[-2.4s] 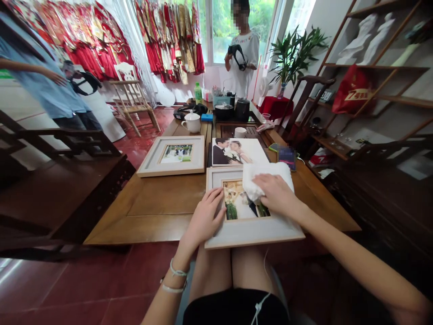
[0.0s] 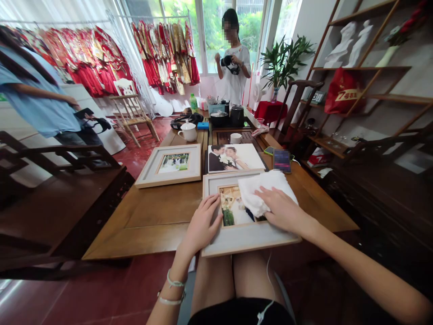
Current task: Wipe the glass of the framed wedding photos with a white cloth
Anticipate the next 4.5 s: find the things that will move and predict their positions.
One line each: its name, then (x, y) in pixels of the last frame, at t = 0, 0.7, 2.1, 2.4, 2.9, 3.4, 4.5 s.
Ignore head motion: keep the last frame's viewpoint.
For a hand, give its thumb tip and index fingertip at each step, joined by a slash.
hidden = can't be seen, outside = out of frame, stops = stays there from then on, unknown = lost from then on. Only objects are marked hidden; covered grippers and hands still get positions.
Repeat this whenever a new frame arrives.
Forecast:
white cloth: (266, 191) (263, 177) (253, 212) (256, 225) (245, 227) (251, 232) (264, 178)
right hand: (269, 210)/(254, 194) (258, 189)/(248, 173) (258, 234)/(232, 213) (270, 247)/(242, 224) (237, 253)/(231, 241) (241, 243)/(236, 233) (263, 193)/(249, 183)

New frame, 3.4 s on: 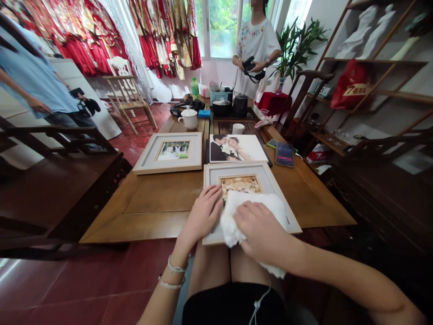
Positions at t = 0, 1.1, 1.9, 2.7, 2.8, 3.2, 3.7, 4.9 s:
white cloth: (253, 223) (267, 170) (256, 209) (245, 192) (246, 199) (267, 194) (260, 211) (273, 183)
right hand: (243, 233)/(237, 223) (266, 185)/(252, 175) (268, 229)/(244, 220) (242, 214)/(228, 193) (244, 223)/(228, 202) (270, 212)/(253, 196) (253, 234)/(239, 213) (275, 196)/(259, 189)

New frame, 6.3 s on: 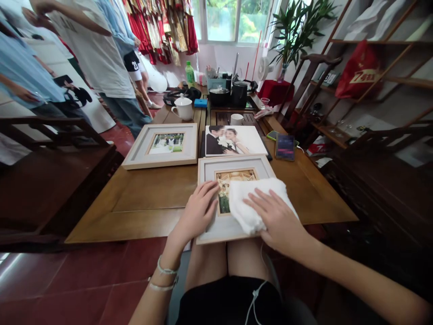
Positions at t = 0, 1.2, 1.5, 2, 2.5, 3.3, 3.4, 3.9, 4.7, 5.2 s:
white cloth: (260, 204) (259, 161) (246, 181) (260, 202) (239, 230) (220, 167) (218, 167) (274, 162) (260, 165) (263, 232)
right hand: (263, 224)/(243, 202) (256, 176)/(241, 159) (252, 195)/(229, 178) (261, 221)/(237, 199) (224, 262)/(216, 234) (231, 182)/(208, 168) (228, 183)/(205, 170) (279, 180)/(260, 165) (258, 178)/(243, 162) (270, 262)/(243, 236)

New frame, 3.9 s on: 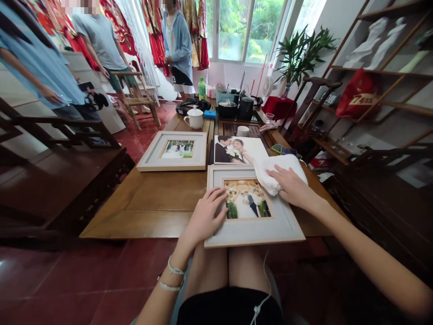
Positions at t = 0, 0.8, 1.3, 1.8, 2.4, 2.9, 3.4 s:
white cloth: (279, 173) (267, 176) (270, 239) (269, 182) (266, 242) (267, 173) (226, 173)
right hand: (284, 191)/(266, 176) (264, 188)/(251, 172) (277, 268)/(251, 241) (268, 196)/(253, 181) (287, 265)/(246, 245) (262, 186)/(249, 172) (236, 185)/(217, 177)

